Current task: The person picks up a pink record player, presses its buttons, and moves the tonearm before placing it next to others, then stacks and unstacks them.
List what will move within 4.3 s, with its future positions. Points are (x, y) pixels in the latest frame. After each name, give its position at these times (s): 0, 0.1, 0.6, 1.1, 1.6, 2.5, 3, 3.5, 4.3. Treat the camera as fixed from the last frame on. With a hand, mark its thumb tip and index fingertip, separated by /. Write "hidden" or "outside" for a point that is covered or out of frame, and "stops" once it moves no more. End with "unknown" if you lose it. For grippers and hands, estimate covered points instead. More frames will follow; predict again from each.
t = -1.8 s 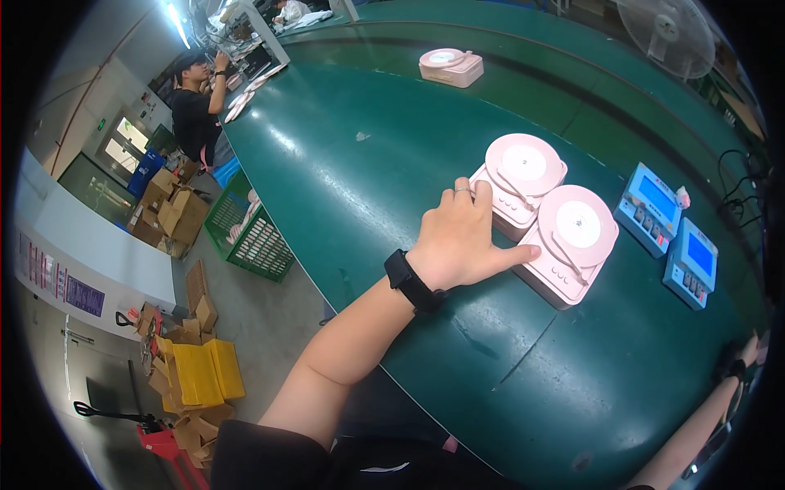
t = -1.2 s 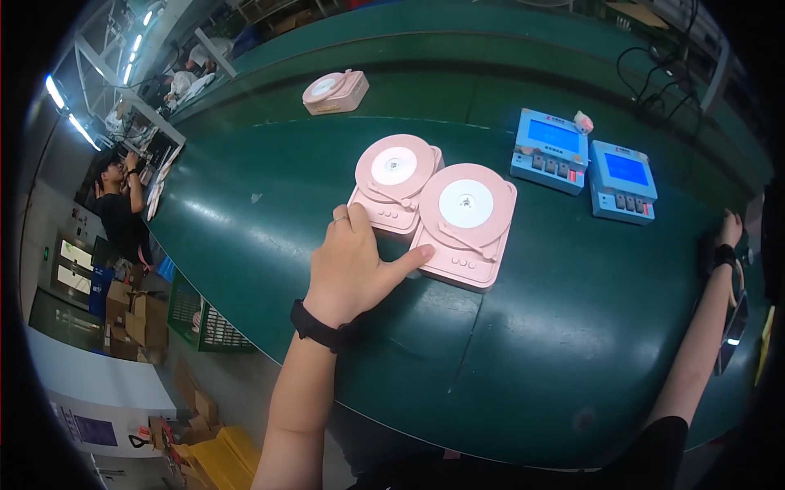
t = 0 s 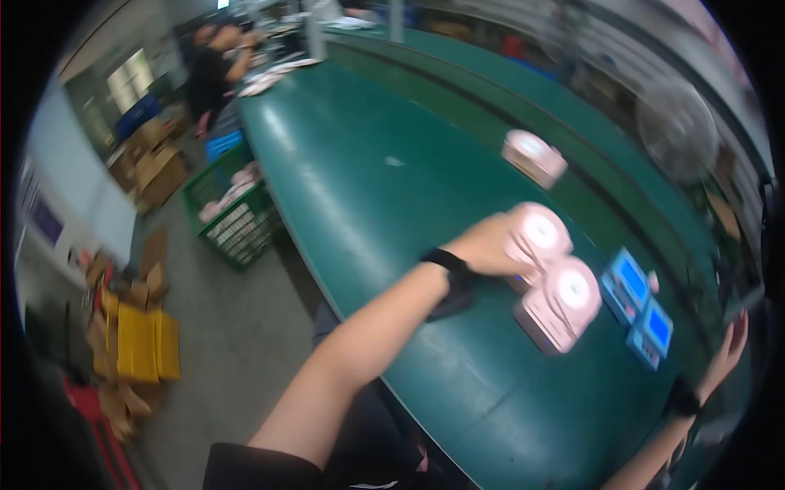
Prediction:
pink record player: (535, 243) (548, 254) (553, 329) (566, 345) stops
pink record player: (559, 304) (559, 304) (602, 357) (613, 373) stops
pink record player: (534, 158) (534, 158) (534, 158) (534, 158) (534, 158) (609, 208) (533, 271) (533, 273) (540, 271)
left hand: (536, 274)/(542, 215) (538, 279)/(543, 218) (548, 330)/(561, 272) (537, 286)/(543, 274) (549, 241)/(534, 227) (608, 214)/(580, 157) (491, 283)/(550, 216) (501, 286)/(543, 224) (495, 286)/(538, 226)
right hand: (731, 331)/(741, 317) (693, 322)/(708, 292) (563, 402)/(582, 345) (566, 410)/(586, 363) (567, 404)/(590, 359) (560, 411)/(588, 356) (562, 412)/(589, 359) (565, 409)/(591, 356) (559, 410)/(584, 358)

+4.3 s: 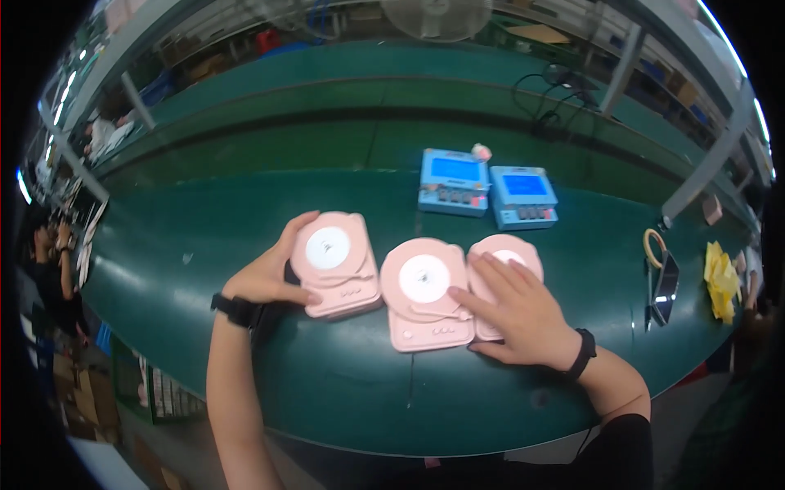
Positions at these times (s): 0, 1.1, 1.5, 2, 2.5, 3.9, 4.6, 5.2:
pink record player: (335, 263) (348, 289) (343, 292) stops
left hand: (320, 302)/(319, 213) (329, 285)/(328, 220) (294, 224)/(305, 210) (302, 226)/(311, 213) stops
right hand: (482, 345)/(458, 292) (497, 334)/(471, 281) (495, 332)/(474, 276) (496, 333)/(475, 278) (497, 334)/(475, 278) (494, 334)/(471, 284) unknown

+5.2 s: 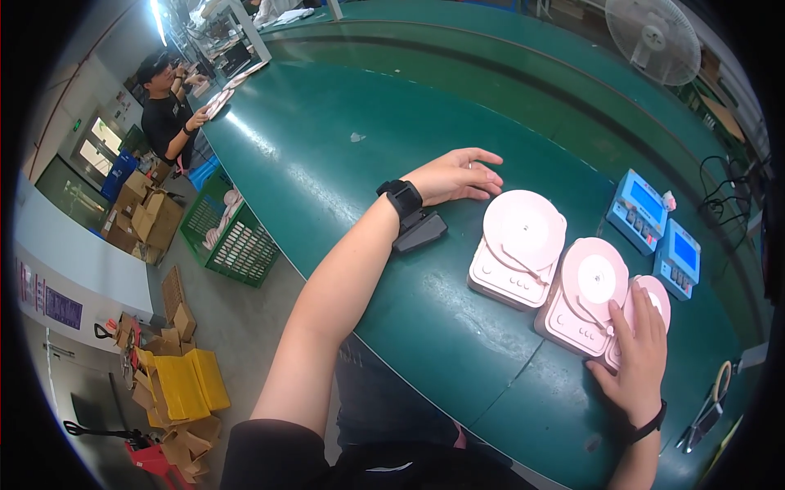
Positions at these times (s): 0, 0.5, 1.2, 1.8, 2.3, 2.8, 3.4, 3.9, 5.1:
right hand: (599, 364)/(616, 307) (600, 361)/(616, 304) (600, 363)/(616, 301) (601, 363)/(619, 303) (601, 362)/(620, 301) (602, 362)/(619, 302) (600, 365)/(615, 305) (596, 362)/(609, 304) (586, 374)/(596, 335)

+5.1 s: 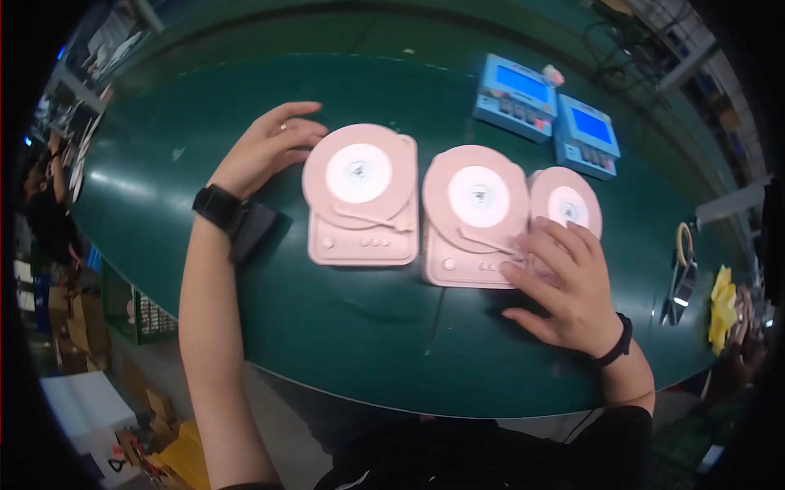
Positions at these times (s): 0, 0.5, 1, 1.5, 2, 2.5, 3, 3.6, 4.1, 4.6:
pink record player: (361, 195) (361, 195) (361, 195) (361, 195) (361, 195) (391, 209) stops
left hand: (315, 128)/(326, 109) (321, 130)/(329, 113) (324, 131)/(331, 114) (323, 130)/(330, 112) (334, 133)/(339, 109) (413, 239)/(393, 130) (403, 237)/(392, 130) (399, 236)/(389, 126) (396, 240)/(373, 122) (394, 244)/(373, 120)
right hand: (520, 310)/(514, 267) (519, 320)/(505, 281) (512, 318)/(495, 279) (514, 312)/(497, 273) (478, 311)/(463, 274) (491, 294)/(474, 272) (490, 284)/(465, 261) (493, 280)/(470, 261) (492, 284)/(470, 266) (495, 276)/(470, 258)

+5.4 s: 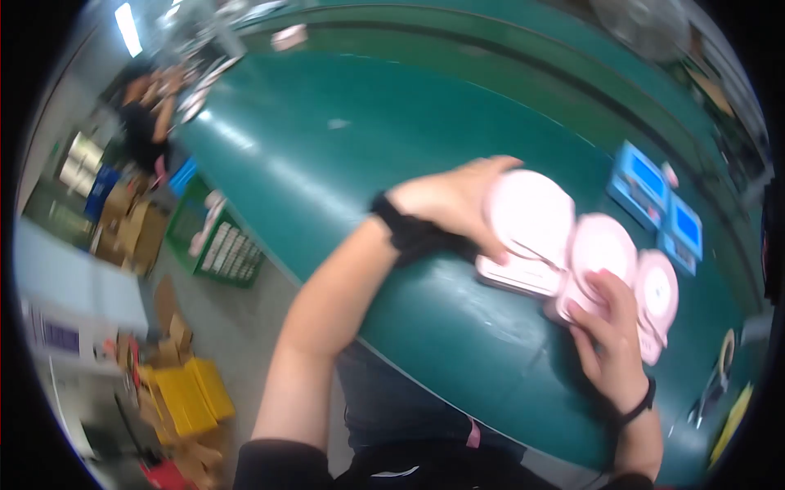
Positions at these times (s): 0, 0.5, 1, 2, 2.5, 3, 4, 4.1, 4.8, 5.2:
pink record player: (592, 269) (592, 269) (592, 269) (592, 269) (592, 269) (592, 269) (602, 285) (603, 282) (627, 271) (619, 267)
pink record player: (525, 233) (526, 228) (520, 240) (521, 231) (526, 230) (520, 238) (516, 244) (516, 243) (500, 318) (536, 292)
left hand: (495, 259)/(513, 159) (500, 262)/(527, 177) (504, 264)/(521, 176) (492, 261)/(523, 176) (500, 260)/(526, 179) (506, 262)/(523, 176) (505, 258)/(521, 178) (507, 260)/(524, 178) (591, 306)/(622, 197) (526, 155)/(533, 127)
right hand: (580, 331)/(574, 308) (578, 330)/(574, 311) (591, 329)/(589, 308) (605, 324)/(625, 288) (603, 343)/(618, 314) (592, 333)/(588, 299) (595, 349)/(633, 318) (597, 344)/(635, 308) (570, 347)/(620, 275) (567, 340)/(613, 266)

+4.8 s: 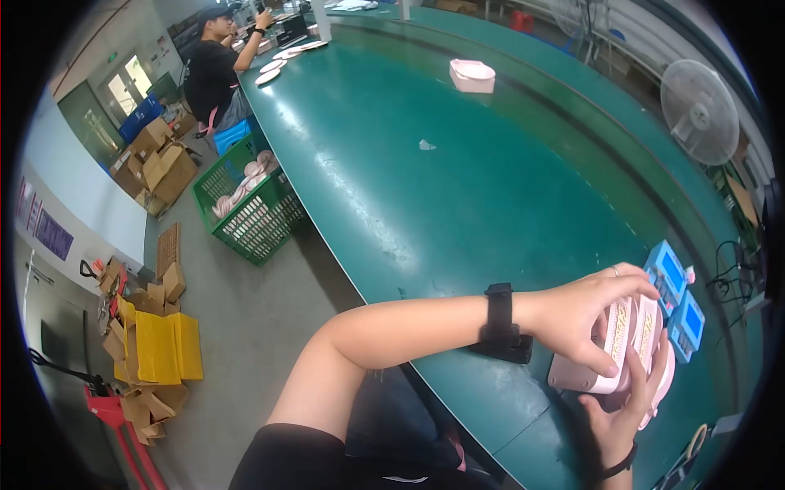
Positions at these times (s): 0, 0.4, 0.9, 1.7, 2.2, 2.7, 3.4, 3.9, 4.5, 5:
pink record player: (642, 341) (637, 337) (641, 311) hidden (734, 366) (735, 385) (735, 385) (735, 385) (735, 385) hidden
pink record player: (661, 380) (661, 380) (661, 380) (661, 380) (654, 379) (653, 377) (646, 382) (644, 381) (648, 374) (400, 125)
pink record player: (594, 347) (590, 342) (599, 326) (741, 381) (729, 357) (737, 364) stops
left hand: (611, 362)/(651, 284) (589, 234)/(597, 212) (526, 180)/(545, 184) (569, 245)/(578, 220) (613, 402)/(665, 339) (611, 402)/(660, 327) (609, 401)/(653, 322) (608, 402)/(652, 327) (604, 411)/(663, 342) (386, 164)/(368, 128)
right hand: (578, 397)/(631, 346) (576, 392)/(627, 338) (591, 361)/(621, 337) unknown

